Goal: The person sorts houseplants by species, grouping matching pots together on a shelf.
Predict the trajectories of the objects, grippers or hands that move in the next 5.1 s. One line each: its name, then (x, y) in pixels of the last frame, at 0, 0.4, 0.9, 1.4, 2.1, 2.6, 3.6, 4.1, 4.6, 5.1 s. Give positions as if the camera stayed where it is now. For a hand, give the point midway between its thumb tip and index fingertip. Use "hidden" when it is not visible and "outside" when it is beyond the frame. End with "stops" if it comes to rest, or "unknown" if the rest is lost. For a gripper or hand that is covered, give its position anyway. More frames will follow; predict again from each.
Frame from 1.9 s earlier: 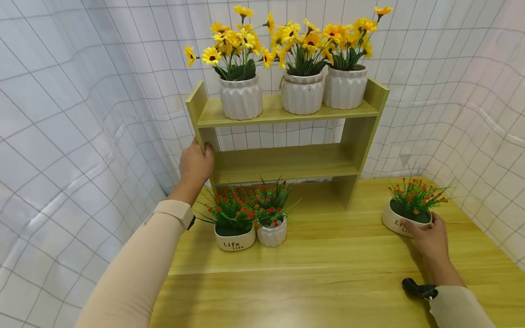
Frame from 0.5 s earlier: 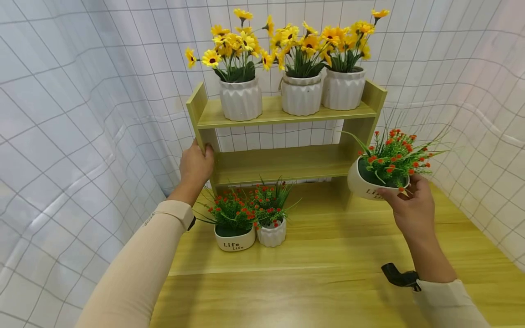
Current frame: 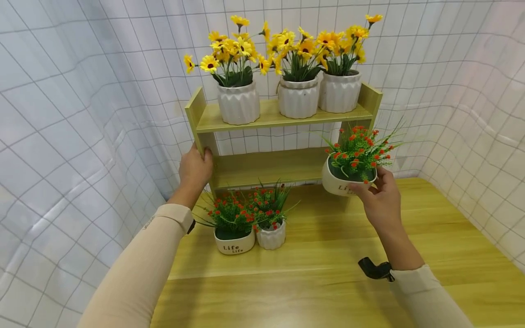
oval Life pot with red flowers: (349, 177) (334, 172) (325, 167) (322, 161) (321, 155) stops
right hand: (353, 172) (339, 166) (327, 162) (325, 154) (323, 149) (327, 150) (315, 194) (295, 209) (277, 223) (270, 226)

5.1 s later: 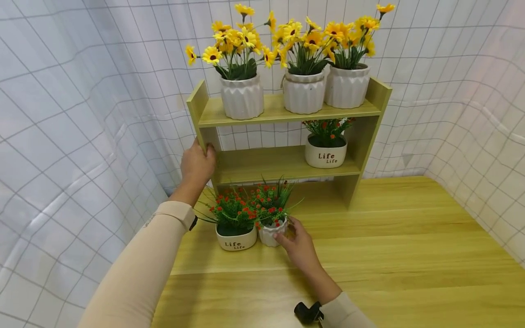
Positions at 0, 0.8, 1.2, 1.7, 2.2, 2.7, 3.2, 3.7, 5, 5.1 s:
round ribbed white pot with red flowers: (273, 227) (273, 226) (273, 225) (273, 224) (277, 226) (285, 226) (290, 222) (293, 210) (287, 170) (287, 170)
right hand: (272, 224) (268, 221) (267, 219) (268, 218) (273, 219) (283, 219) (287, 216) (293, 204) (283, 162) (283, 162)

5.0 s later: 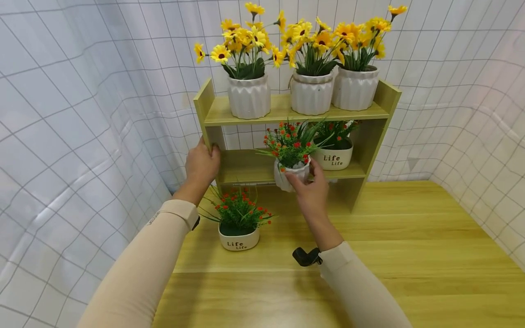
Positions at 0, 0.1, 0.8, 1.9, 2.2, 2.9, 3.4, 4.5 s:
round ribbed white pot with red flowers: (292, 171) (292, 171) (288, 159) (291, 155) stops
right hand: (289, 163) (288, 162) (284, 152) (288, 165) (283, 187) (257, 230) (246, 232) (246, 226)

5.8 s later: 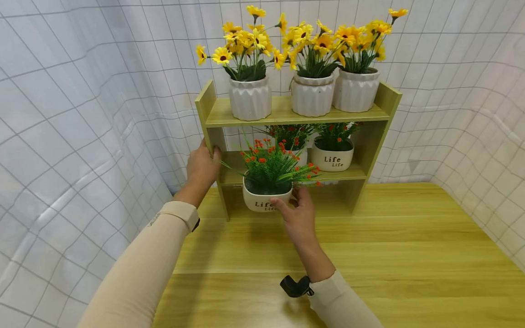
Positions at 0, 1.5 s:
oval Life pot with red flowers: (267, 192) (252, 168)
right hand: (271, 189) (254, 163)

